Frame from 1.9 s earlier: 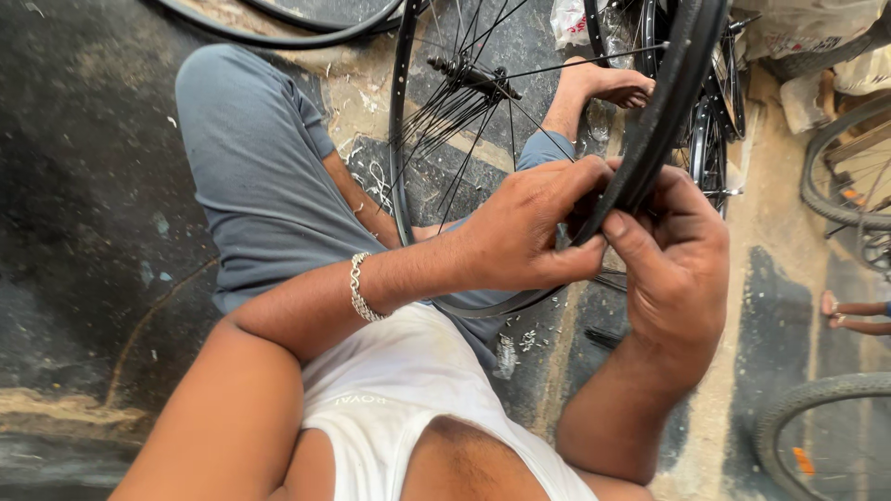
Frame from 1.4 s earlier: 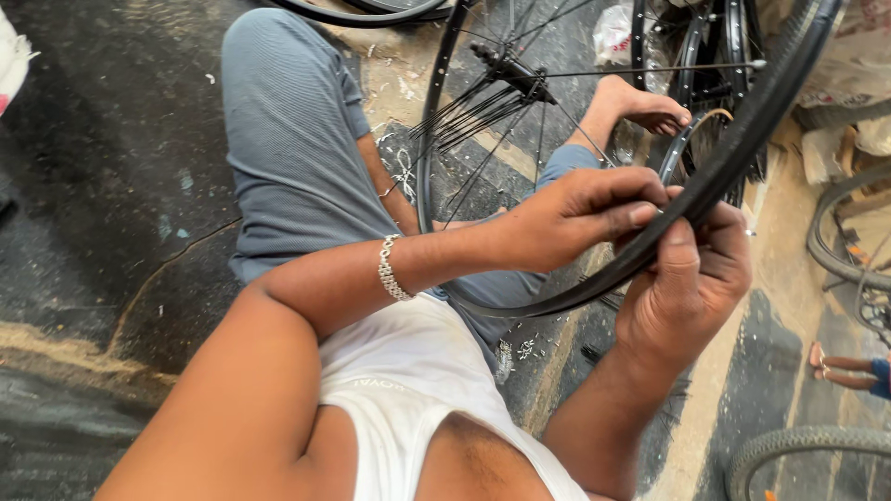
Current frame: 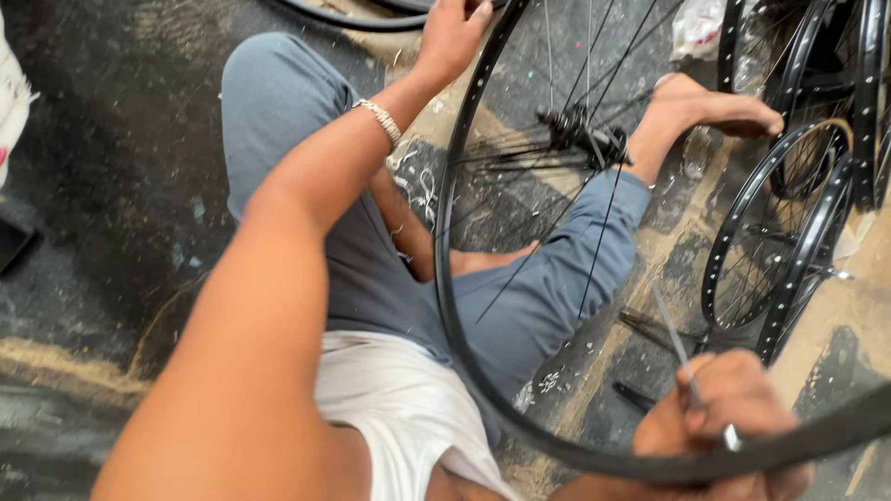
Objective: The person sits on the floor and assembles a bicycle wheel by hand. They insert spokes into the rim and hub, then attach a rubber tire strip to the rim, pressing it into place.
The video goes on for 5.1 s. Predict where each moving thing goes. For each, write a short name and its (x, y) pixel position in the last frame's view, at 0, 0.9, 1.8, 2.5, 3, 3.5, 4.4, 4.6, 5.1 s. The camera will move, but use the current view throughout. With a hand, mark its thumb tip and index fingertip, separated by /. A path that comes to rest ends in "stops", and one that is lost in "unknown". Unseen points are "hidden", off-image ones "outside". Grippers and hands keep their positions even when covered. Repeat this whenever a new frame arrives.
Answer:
black bicycle wheel with hub and spokes: (599, 146) (589, 171) (593, 174) (602, 167) (633, 171) (684, 188) (767, 219) (791, 229) (793, 239)
left hand: outside (509, 21)/(505, 22) (514, 32)/(506, 40) (515, 41)/(502, 47) (590, 207)/(591, 181) (666, 430)/(718, 403) (682, 406)/(696, 399) (683, 408)/(715, 397) (675, 394)/(702, 384)
right hand: (715, 430)/(700, 418) (679, 434)/(694, 468) (653, 448)/(683, 479) (652, 434)/(689, 473) (687, 477)/(665, 444) (717, 453)/(686, 428) (688, 422)/(724, 428) (707, 421)/(738, 426) (715, 416)/(751, 423)

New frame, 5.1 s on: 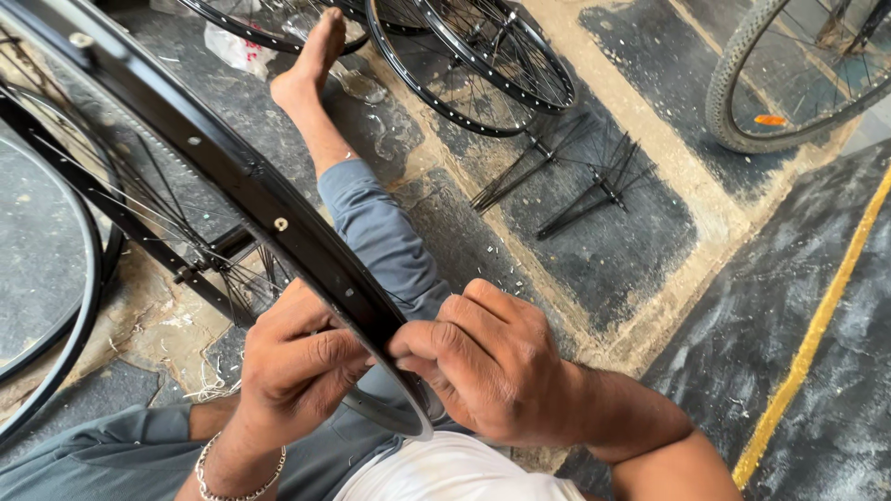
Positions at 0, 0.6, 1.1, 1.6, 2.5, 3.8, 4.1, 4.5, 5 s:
black bicycle wheel with hub and spokes: (230, 244) (241, 232) (245, 238) (237, 232) (181, 251) (202, 244) (200, 244) (193, 252) (177, 248)
left hand: (387, 359)/(381, 336) (385, 339)/(385, 318) (377, 334)/(370, 323) (376, 328)/(357, 319) (371, 339)/(362, 315) (376, 335)/(375, 300) (376, 331)/(380, 301) (380, 331)/(379, 304) (378, 328)/(353, 302)
right hand: (400, 353)/(407, 333) (401, 337)/(413, 321) (391, 346)/(404, 321) (412, 331)/(402, 320) (397, 317)/(402, 301) (395, 319)/(389, 307) (396, 314)/(386, 300) (397, 322)/(409, 295) (426, 309)/(451, 263)

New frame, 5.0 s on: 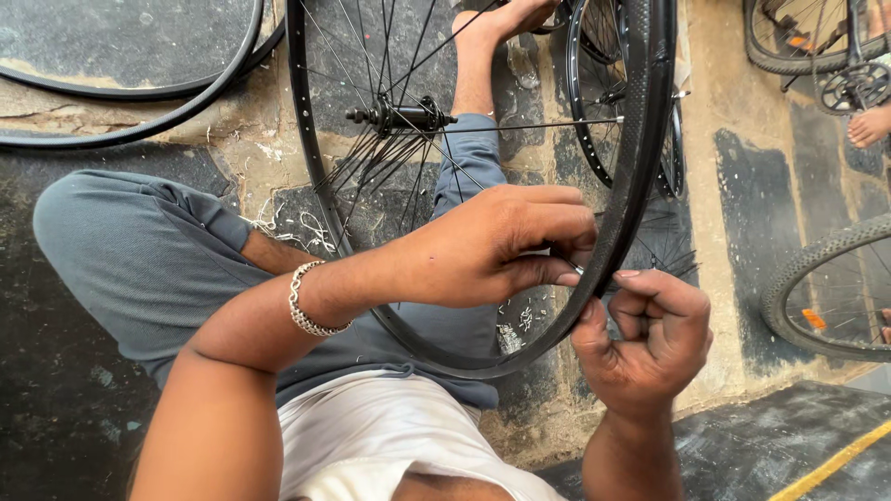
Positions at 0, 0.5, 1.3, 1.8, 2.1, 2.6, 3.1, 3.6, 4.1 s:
black bicycle wheel with hub and spokes: (445, 120) (445, 123) (443, 106) (491, 136) (539, 145) (508, 125) (488, 133) (464, 129) (447, 118)
left hand: (579, 288)/(577, 254) (573, 276)/(569, 247) (585, 249)/(585, 235) (555, 241)/(541, 221) (540, 238)/(535, 226) (518, 213)/(516, 194) (547, 166)/(552, 161) (393, 161)/(366, 152) (396, 181)/(368, 175)
right hand: (585, 299)/(639, 277) (576, 286)/(616, 267) (543, 276)/(538, 274) (524, 314)/(520, 312) (525, 296)/(531, 292) (516, 263)/(520, 260) (586, 271)/(561, 268) (506, 299)/(521, 305) (511, 299)/(527, 308)

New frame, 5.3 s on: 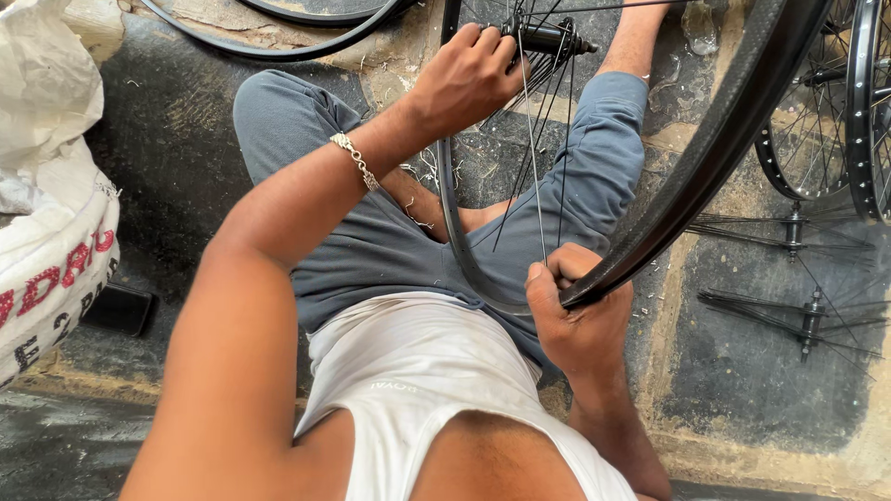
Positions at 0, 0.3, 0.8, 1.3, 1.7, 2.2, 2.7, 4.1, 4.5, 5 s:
black bicycle wheel with hub and spokes: (578, 49) (574, 45) (573, 50) (570, 51) (584, 43) (577, 45) (581, 44) (549, 37) (575, 66) (593, 36)
small silver spoke nipple: hidden hidden hidden hidden (587, 291) (552, 287) (629, 255) hidden hidden hidden
left hand: (501, 68)/(503, 62) (501, 80)/(498, 76) (559, 158)/(585, 128) (647, 252)/(618, 221) (601, 253)/(601, 229) (594, 244)/(606, 208) (595, 246)/(613, 208) (717, 224)/(729, 173) (752, 175)/(788, 140) (768, 234)/(814, 181)
right hand: (537, 267)/(551, 291) (537, 265)/(551, 291) (537, 270)/(553, 294) (523, 296)/(534, 275) (577, 291)/(566, 279) (558, 290)/(548, 278) (631, 262)/(624, 249) (684, 192)/(666, 164) (721, 179)/(661, 151) (881, 205)/(763, 181)

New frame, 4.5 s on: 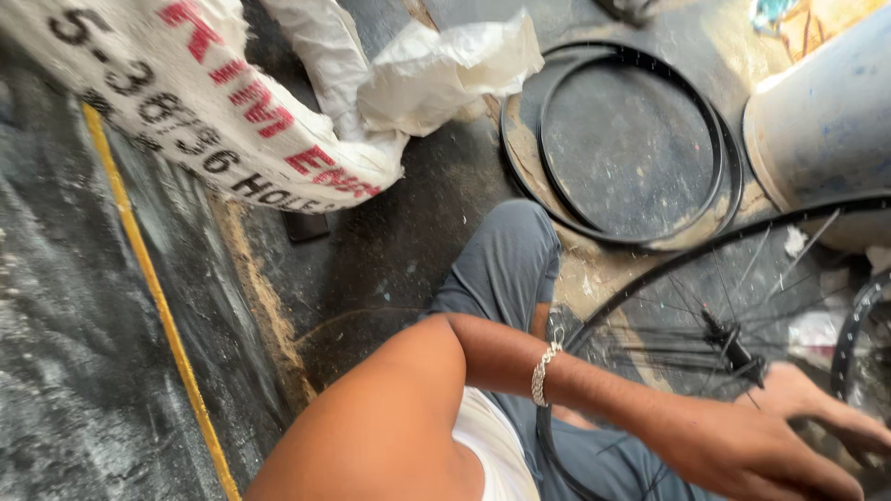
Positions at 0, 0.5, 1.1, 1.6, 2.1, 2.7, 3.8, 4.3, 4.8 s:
black bicycle wheel with hub and spokes: (738, 351) (756, 347) (764, 339) (747, 326) (733, 363) (717, 377) (711, 381) (717, 369) (745, 365)
left hand: outside outside outside (818, 500)/(851, 489) (658, 268)/(650, 268) (656, 273)/(654, 283) (683, 273)/(669, 278) unknown
right hand: (800, 486)/(760, 441) outside outside outside/(797, 500) outside outside outside outside outside

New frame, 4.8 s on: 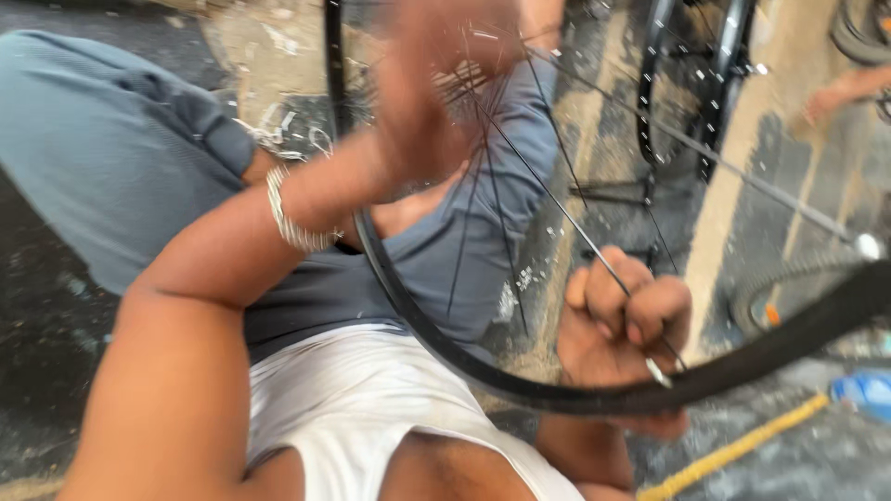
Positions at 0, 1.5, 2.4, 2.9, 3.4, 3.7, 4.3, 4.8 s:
black bicycle wheel with hub and spokes: (529, 90) (546, 76) (530, 77) (473, 98) (501, 65) (620, 77) (714, 108) (719, 116)
small silver spoke nipple: (657, 372) (672, 327) hidden hidden hidden hidden hidden hidden
left hand: (545, 164)/(559, 134) (649, 354)/(664, 331) (664, 387)/(684, 372) (678, 392)/(711, 373) (663, 355)/(680, 328) (659, 326)/(685, 299) (647, 314)/(662, 299) (650, 319)/(660, 295)
right hand: (671, 404)/(638, 340) (675, 346)/(704, 341) (699, 343)/(722, 339) unknown

